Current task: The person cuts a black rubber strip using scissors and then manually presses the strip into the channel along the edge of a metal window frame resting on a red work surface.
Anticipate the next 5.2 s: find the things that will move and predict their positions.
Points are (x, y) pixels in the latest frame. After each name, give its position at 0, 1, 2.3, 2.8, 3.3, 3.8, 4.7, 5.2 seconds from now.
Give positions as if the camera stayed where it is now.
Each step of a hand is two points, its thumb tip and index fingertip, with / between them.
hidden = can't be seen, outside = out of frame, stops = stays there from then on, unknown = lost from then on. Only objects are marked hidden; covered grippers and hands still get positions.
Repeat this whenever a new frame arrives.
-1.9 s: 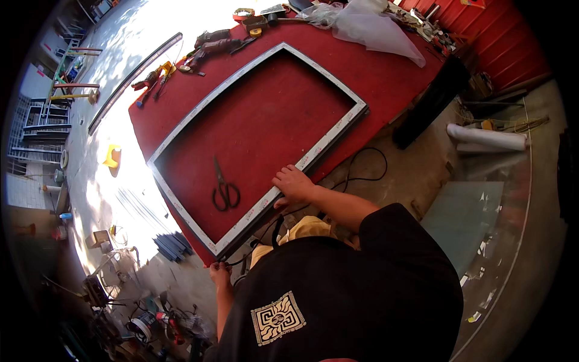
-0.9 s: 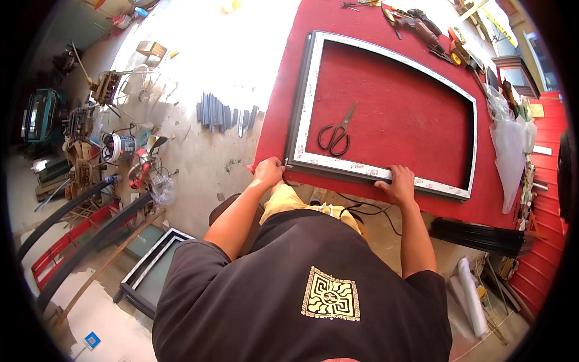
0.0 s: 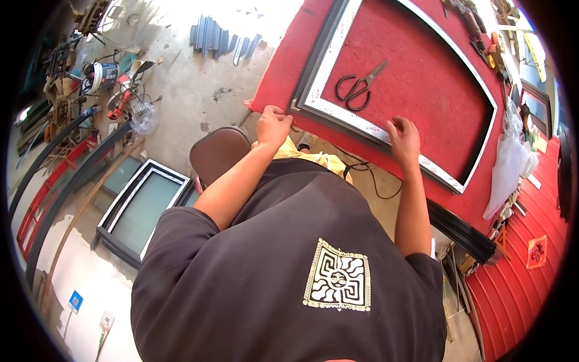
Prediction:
black-handled scissors: (362, 86) (377, 89) (321, 148) (322, 151) (323, 150) (323, 152) (311, 143) (310, 144)
black rubber strip: hidden hidden (288, 110) (290, 112) (291, 111) (291, 134) (285, 130) (285, 130)
right hand: (387, 121)/(396, 118) (373, 89)/(370, 94) (317, 151)/(327, 156) (318, 155)/(326, 158) (320, 157)/(327, 160) (318, 156)/(326, 159) (306, 152)/(325, 157) (304, 151)/(322, 157)

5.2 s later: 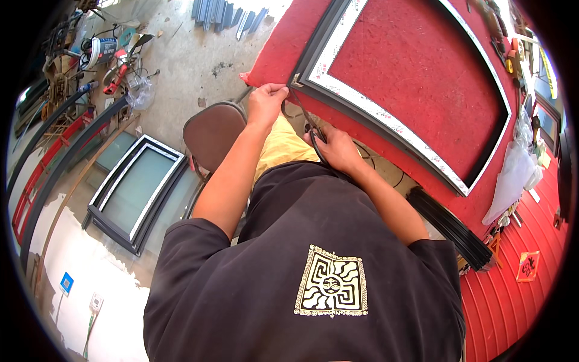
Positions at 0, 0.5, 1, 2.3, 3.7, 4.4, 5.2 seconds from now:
black-handled scissors: (311, 126) (310, 125) (307, 127) (308, 128) (320, 111) stops
black rubber strip: (284, 109) (283, 109) (284, 109) (284, 109) (281, 78) stops
left hand: (286, 87)/(287, 87) (287, 87)/(286, 86) (287, 87)/(287, 87) (287, 87)/(287, 88) (278, 78)/(284, 72) stops
right hand: (304, 133)/(324, 141) (304, 134)/(323, 142) (300, 135)/(320, 143) (299, 134)/(320, 143) (317, 112)/(326, 137) stops

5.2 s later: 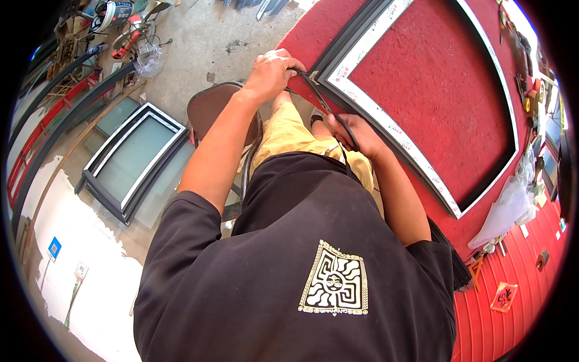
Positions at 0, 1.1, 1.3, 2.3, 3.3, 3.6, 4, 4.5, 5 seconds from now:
black-handled scissors: (329, 110) (335, 113) (335, 114) (331, 110) (365, 97) (360, 97) stops
black rubber strip: (297, 71) (296, 68) (295, 68) (295, 69) (301, 75) (300, 74) (299, 79) (298, 80) (287, 86)
left hand: (295, 71)/(302, 67) (296, 68)/(301, 65) (295, 69)/(301, 66) (296, 71)/(302, 68) (303, 73)/(300, 70) (302, 72)/(299, 70) (299, 73)/(299, 69) (299, 72)/(298, 69) (280, 63)/(282, 67)
right hand: (328, 112)/(334, 137) (343, 102)/(338, 133) (341, 102)/(338, 133) (330, 113)/(338, 137) (363, 98)/(358, 120) (357, 97)/(352, 117) stops

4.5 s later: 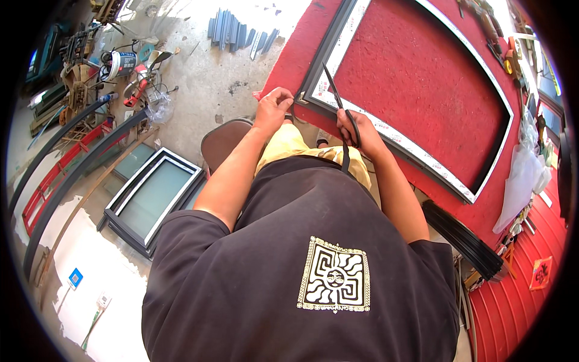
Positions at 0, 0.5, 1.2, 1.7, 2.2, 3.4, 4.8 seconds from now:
black-handled scissors: (341, 107) (341, 108) (398, 89) (393, 89) stops
black rubber strip: (292, 105) (284, 112) (296, 108) (300, 127) (302, 103) (305, 104) (319, 119)
left hand: (291, 98)/(290, 96) (274, 93)/(277, 96) (289, 113)/(285, 112) (296, 107)/(299, 117) (302, 107)/(301, 114) (306, 106)/(306, 115) (307, 100)/(316, 108)
right hand: (339, 107)/(339, 125) (339, 109)/(340, 127) (388, 93)/(398, 103) (331, 78)/(330, 64) (307, 82)/(307, 83) (306, 96)/(306, 87) (328, 137)/(334, 120)

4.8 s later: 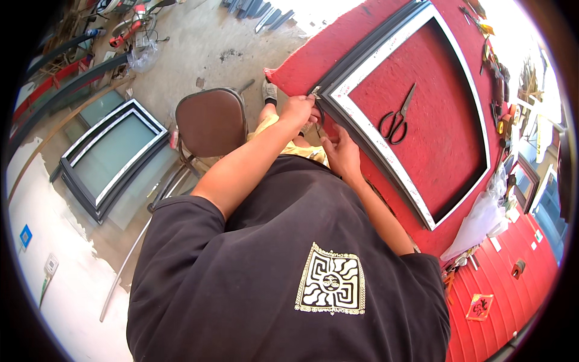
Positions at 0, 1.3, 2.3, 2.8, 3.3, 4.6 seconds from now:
black rubber strip: (319, 116) (326, 109) (324, 105) stops
left hand: (313, 93)/(319, 104) (310, 91)/(309, 96) (305, 88)/(303, 94) (311, 89)/(308, 95) (309, 89)/(307, 96) (301, 85)/(304, 93)
right hand: (324, 136)/(334, 122) (344, 125)/(348, 125) (344, 121)/(347, 118) stops

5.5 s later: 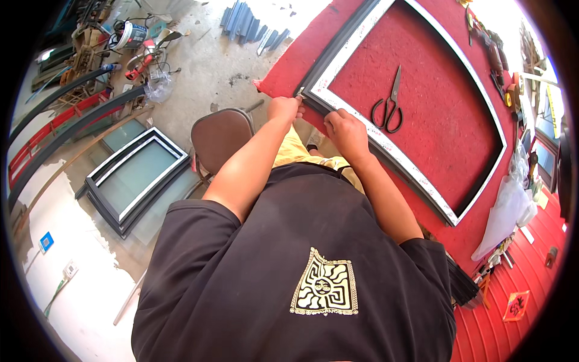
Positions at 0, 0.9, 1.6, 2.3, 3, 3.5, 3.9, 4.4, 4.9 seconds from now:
left hand: (301, 95)/(302, 103) (308, 99)/(305, 107) (312, 104)/(310, 111) (317, 106)/(313, 113) (316, 105)/(312, 110) (323, 106)/(320, 113) (319, 106)/(320, 113) (303, 101)/(302, 86) (304, 93)/(301, 88)
right hand: (328, 120)/(332, 121) (327, 121)/(330, 122) (326, 121)/(330, 121) (326, 139)/(328, 121) (328, 132)/(326, 113) (326, 134)/(326, 112) (330, 131)/(329, 111) stops

